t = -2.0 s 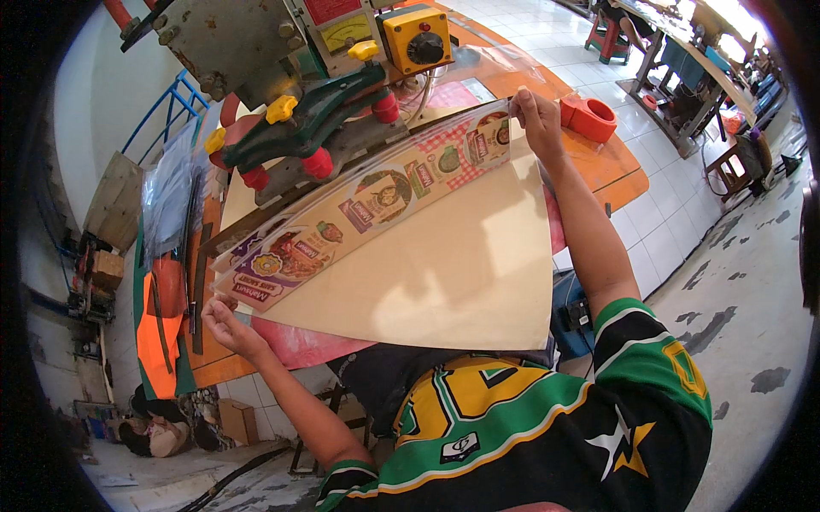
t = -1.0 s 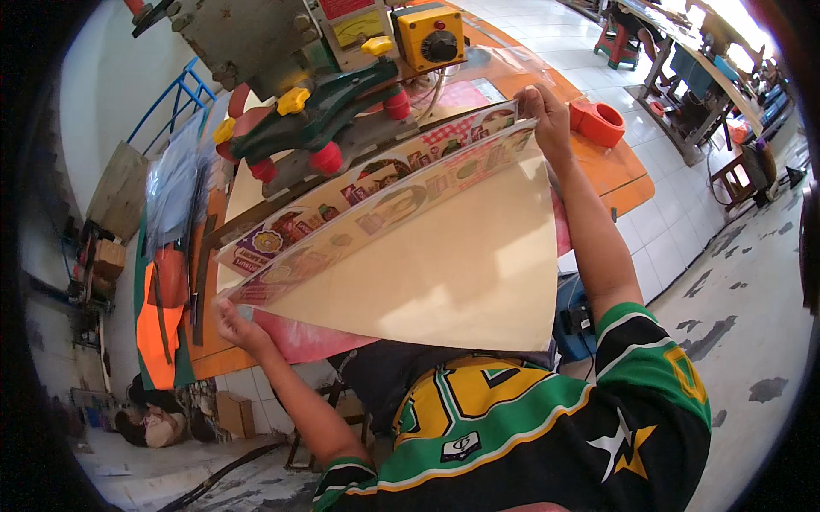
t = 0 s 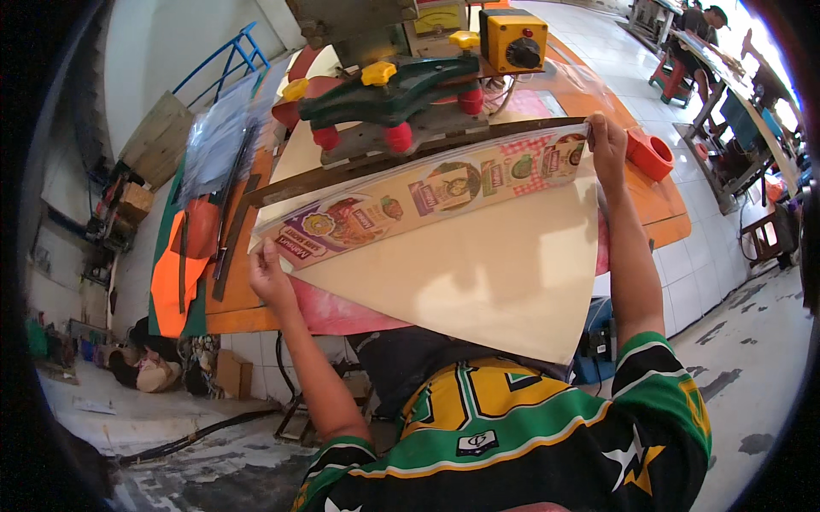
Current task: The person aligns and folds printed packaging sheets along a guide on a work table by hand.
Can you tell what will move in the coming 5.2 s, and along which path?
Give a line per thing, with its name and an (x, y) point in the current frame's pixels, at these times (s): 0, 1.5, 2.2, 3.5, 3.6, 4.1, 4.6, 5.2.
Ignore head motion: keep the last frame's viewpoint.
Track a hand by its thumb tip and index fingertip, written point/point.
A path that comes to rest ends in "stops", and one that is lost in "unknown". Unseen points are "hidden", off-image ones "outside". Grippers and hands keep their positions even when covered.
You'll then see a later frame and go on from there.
left hand: (269, 242)/(272, 239) (256, 254)/(268, 248) (259, 252)/(272, 254) (279, 223)/(284, 212) (284, 224)/(289, 217) (266, 224)/(270, 223) (262, 226)/(268, 233) (262, 227)/(267, 235)
right hand: (599, 116)/(589, 134) (596, 120)/(590, 136) (594, 119)/(590, 136) (565, 159)/(569, 156) (563, 161)/(566, 159) (573, 147)/(573, 152) (599, 132)/(592, 148) (584, 140)/(587, 163)

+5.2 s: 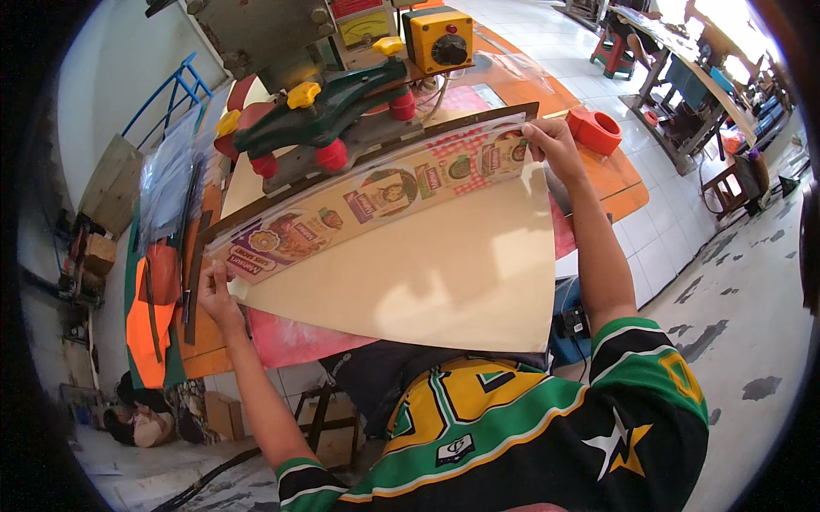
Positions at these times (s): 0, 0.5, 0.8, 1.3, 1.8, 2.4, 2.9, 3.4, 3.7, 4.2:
printed packaging sheets in clear plastic: (379, 196) (391, 209) (389, 209) (382, 207) (385, 208) (399, 212) (399, 207) (396, 206) (391, 209) (374, 219)
left hand: (219, 264)/(225, 271) (226, 269)/(235, 275) (227, 269)/(235, 274) (222, 268)/(229, 273) (227, 264)/(232, 269) (220, 282)/(224, 264) (224, 274)/(228, 281) (229, 271)/(223, 269) (249, 271)/(235, 252) (187, 286)/(177, 265)
right hand: (524, 127)/(531, 149) (543, 115)/(532, 127) (542, 113)/(535, 126) (536, 119)/(532, 136) (541, 119)/(530, 133) (536, 112)/(523, 131) (551, 108)/(538, 134) (544, 111)/(526, 125) (512, 140)/(516, 137) (518, 174)/(519, 155)

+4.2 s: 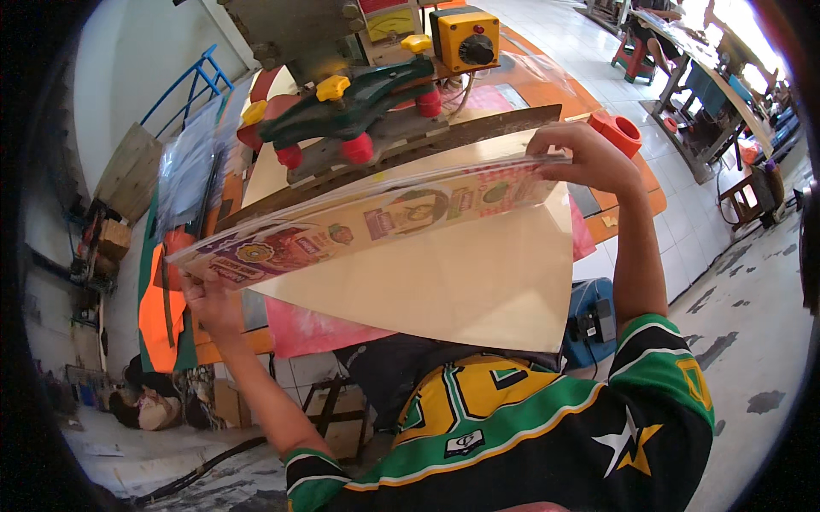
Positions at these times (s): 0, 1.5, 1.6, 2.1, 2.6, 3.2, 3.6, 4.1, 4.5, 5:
printed packaging sheets in clear plastic: (397, 214) (330, 168) (327, 166) (331, 165) (285, 188) (221, 242) (267, 230) (369, 216) (403, 210) (404, 210)
left hand: (206, 273)/(196, 252) (332, 203)/(313, 171) (328, 200)/(306, 168) (331, 199)/(310, 173) (290, 223)/(275, 204) (229, 275)/(222, 234) (247, 282)/(252, 243) (236, 314)/(228, 299) (251, 282)/(244, 272) (236, 277)/(238, 271)
right hand: (539, 175)/(540, 156) (379, 168)/(365, 141) (375, 168)/(362, 137) (382, 177)/(368, 155) (392, 218)/(380, 201) (435, 220)/(424, 202) (466, 199)/(442, 184) (534, 157)/(514, 145) (546, 154)/(531, 140) (538, 153)/(531, 145)

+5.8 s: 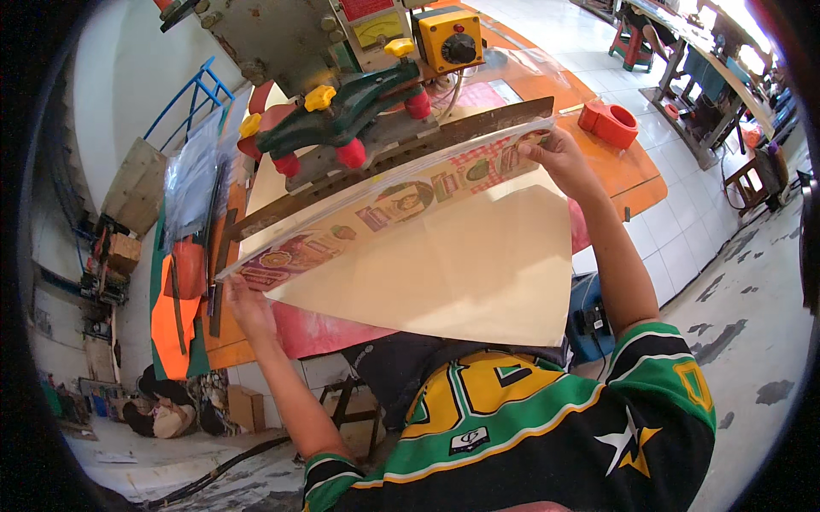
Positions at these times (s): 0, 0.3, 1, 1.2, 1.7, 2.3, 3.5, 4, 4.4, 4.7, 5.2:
left hand: (236, 275)/(238, 264) (241, 284)/(238, 274) (244, 289)/(245, 284) (245, 289)/(244, 283) (245, 288)/(244, 286) (245, 288)/(247, 287) (248, 288)/(247, 286) (250, 287)/(253, 283) (252, 287)/(255, 282) (252, 287)/(254, 285) (248, 293)/(247, 290)
right hand: (524, 143)/(517, 133) (524, 155)/(515, 140) (527, 161)/(520, 135) (526, 162)/(519, 136) (526, 158)/(521, 148) (525, 158)/(520, 146) (523, 160)/(519, 149) (528, 153)/(524, 147) stops

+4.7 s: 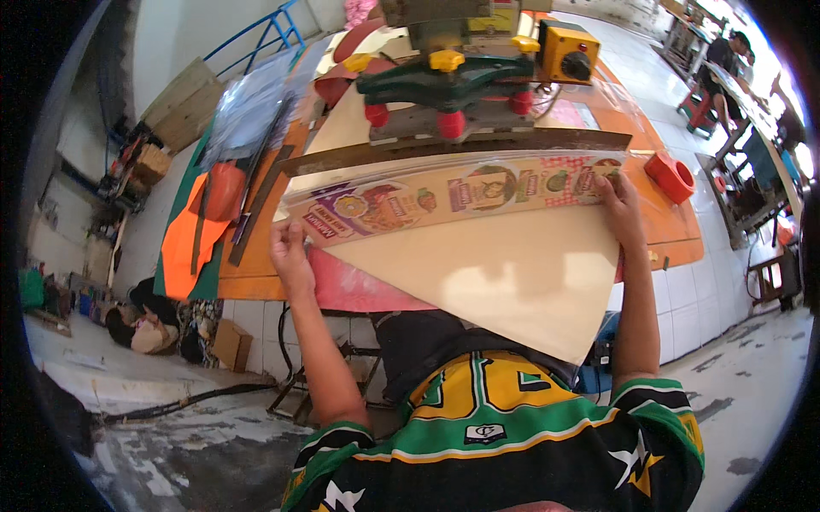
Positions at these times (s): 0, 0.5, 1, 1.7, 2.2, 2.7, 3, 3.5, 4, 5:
left hand: (294, 224)/(296, 223) (288, 229)/(287, 225) (282, 236)/(281, 220) (287, 233)/(286, 222) (284, 233)/(280, 215) (297, 234)/(294, 220) (297, 231)/(298, 220) (296, 230)/(299, 226) (294, 232)/(295, 222) (305, 231)/(302, 222)
right hand: (602, 179)/(598, 172) (600, 179)/(594, 170) (597, 180)/(593, 168) (595, 181)/(591, 168) (601, 180)/(602, 162) (595, 190)/(600, 159) (591, 190)/(602, 157) (612, 175)/(617, 172) (608, 177)/(608, 172) (596, 184)/(601, 168)

